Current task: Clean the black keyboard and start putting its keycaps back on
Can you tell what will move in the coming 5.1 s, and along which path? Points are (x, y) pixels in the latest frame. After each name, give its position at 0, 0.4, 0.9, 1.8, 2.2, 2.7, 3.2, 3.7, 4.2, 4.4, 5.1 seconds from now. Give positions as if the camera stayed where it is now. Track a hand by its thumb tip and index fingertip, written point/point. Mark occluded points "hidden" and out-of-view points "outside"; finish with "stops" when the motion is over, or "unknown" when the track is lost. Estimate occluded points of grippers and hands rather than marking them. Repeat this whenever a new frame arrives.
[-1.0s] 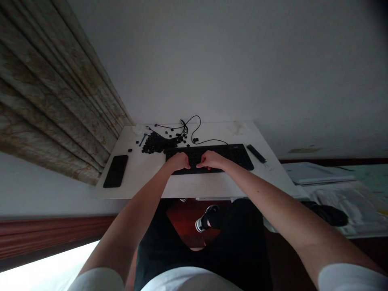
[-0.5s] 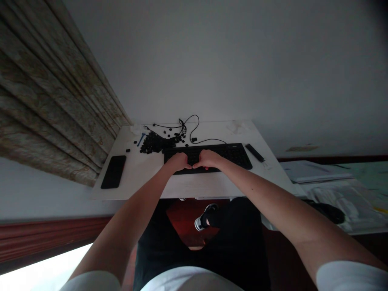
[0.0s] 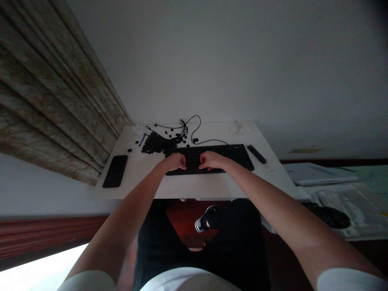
long black keycap: hidden hidden hidden hidden (171, 151) (197, 168) (196, 169) (204, 169) (225, 165) (250, 162) (245, 162)
left hand: (187, 170)/(185, 168) (187, 170)/(186, 168) (186, 175)/(188, 170) (166, 145)/(166, 143) (175, 151)/(175, 148) (193, 173)/(195, 166) (191, 174)/(193, 167) (172, 171)/(174, 167) (166, 168)/(168, 165) (166, 168)/(170, 167) (167, 167)/(172, 167)
right hand: (198, 170)/(201, 167) (198, 168)/(202, 166) (200, 171)/(199, 171) (202, 168)/(202, 168) (202, 168)/(201, 166) (200, 173)/(198, 166) (199, 173)/(198, 169) (202, 171)/(201, 169) (221, 165)/(222, 169) (246, 158)/(245, 161) (240, 159)/(239, 160)

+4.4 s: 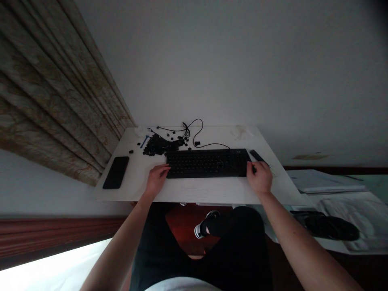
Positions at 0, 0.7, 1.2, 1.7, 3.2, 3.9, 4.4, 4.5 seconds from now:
long black keycap: (253, 167) (248, 167) (172, 167) (170, 167) (172, 169) (202, 174) stops
right hand: (249, 163)/(248, 165) (243, 164)/(242, 164) (175, 170)/(172, 169) (176, 168)/(173, 169) (177, 174)/(173, 170) (199, 171)/(197, 170) stops

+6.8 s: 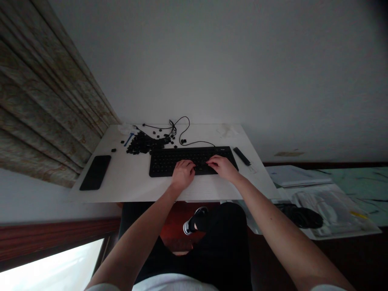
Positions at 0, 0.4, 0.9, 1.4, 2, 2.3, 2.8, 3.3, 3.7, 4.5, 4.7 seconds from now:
left hand: (192, 170)/(196, 168) (192, 170)/(196, 168) (199, 172)/(204, 166) (200, 163)/(202, 164) (201, 165)/(203, 164) (201, 166)/(203, 165) (201, 166)/(204, 164) (201, 166)/(204, 165) (202, 166)/(203, 164) (199, 169)/(203, 163) (200, 172)/(202, 165)

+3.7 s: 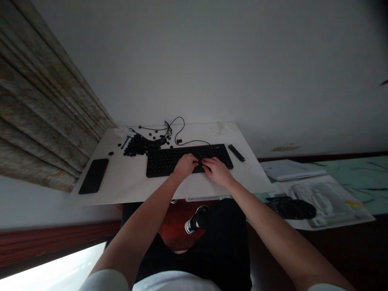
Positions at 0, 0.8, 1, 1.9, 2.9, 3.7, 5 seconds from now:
small black keycap: hidden hidden hidden hidden (142, 156) (165, 167) (180, 175)
left hand: (197, 164)/(198, 163) (195, 167)/(198, 162) (195, 170)/(197, 163) (173, 170)/(178, 168) (146, 156)/(147, 153) (169, 171)/(168, 166) (163, 169)/(163, 164)
right hand: (203, 167)/(199, 164) (208, 165)/(203, 162) (210, 167)/(206, 161) (200, 170)/(199, 164) (199, 166)/(200, 161) (179, 171)/(177, 170) (179, 177)/(181, 176)

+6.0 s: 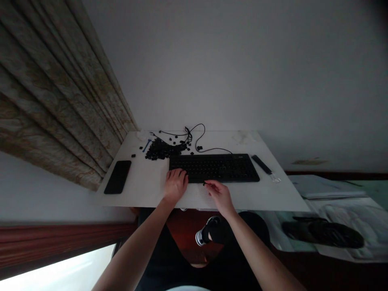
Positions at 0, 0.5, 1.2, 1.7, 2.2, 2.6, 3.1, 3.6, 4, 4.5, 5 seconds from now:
small black keycap: (204, 184) (189, 165) (185, 165) (185, 165) (185, 164) (185, 165) (185, 164) (185, 165) (185, 164) (192, 155) (200, 162)
left hand: (186, 177)/(187, 175) (179, 172)/(179, 167) stops
right hand: (206, 185)/(204, 184) (186, 165)/(187, 164) (184, 166)/(185, 165) (185, 166)/(184, 166) (185, 166)/(184, 167) (186, 165)/(185, 167) (185, 165)/(186, 166) (184, 165)/(185, 166) (185, 164)/(186, 166) (191, 158)/(192, 160) (200, 162)/(200, 163)

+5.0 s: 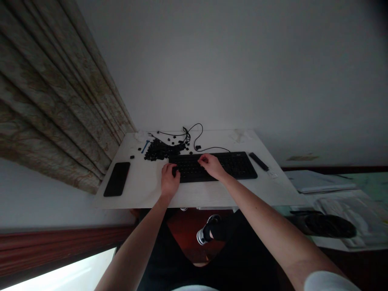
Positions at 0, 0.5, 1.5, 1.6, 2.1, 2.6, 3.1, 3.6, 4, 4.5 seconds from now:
left hand: (176, 172)/(177, 167) (176, 172)/(177, 165) (183, 172)/(183, 167) (183, 172)/(183, 167) (185, 173)/(184, 166) (185, 173)/(185, 166) (185, 173)/(184, 166) (187, 175)/(188, 171) (186, 175)/(188, 171) (170, 171)/(171, 164)

